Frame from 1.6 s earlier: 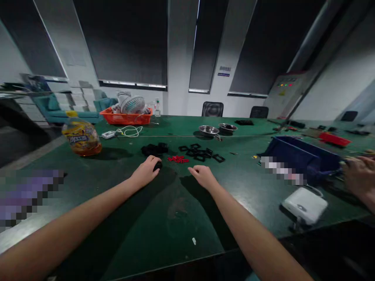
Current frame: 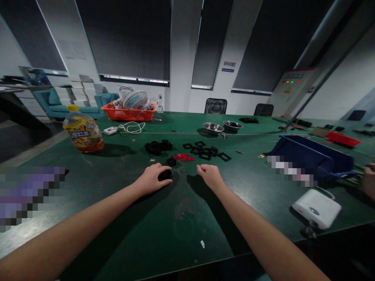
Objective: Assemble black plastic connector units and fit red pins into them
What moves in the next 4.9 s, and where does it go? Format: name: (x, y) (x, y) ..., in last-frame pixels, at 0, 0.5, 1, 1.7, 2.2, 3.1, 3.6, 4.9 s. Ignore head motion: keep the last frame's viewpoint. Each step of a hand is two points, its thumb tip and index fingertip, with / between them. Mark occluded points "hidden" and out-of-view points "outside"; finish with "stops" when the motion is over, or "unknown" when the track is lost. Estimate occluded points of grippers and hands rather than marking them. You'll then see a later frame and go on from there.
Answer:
black rectangular plastic frame: (205, 156) (205, 156) (204, 156) (205, 160) (203, 163) (199, 168) (198, 168) (194, 170)
left hand: (170, 180)/(171, 170) (171, 181)/(175, 171) (169, 182)/(175, 173) stops
right hand: (197, 166)/(205, 174) (203, 160)/(204, 166) (203, 165)/(204, 155) (205, 165)/(203, 162) (208, 167)/(202, 164) (205, 169)/(199, 168) (206, 173)/(196, 168) (201, 174)/(193, 166)

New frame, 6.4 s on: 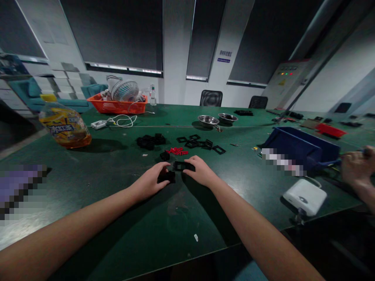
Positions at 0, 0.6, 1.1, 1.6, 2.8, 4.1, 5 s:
black rectangular plastic frame: (183, 166) (182, 166) (182, 166) (181, 167) (174, 169) (177, 172) (177, 171)
right hand: (185, 170)/(182, 162) (183, 170)/(182, 164) (183, 171)/(182, 164) (183, 171)/(183, 165) (177, 177)/(173, 166) stops

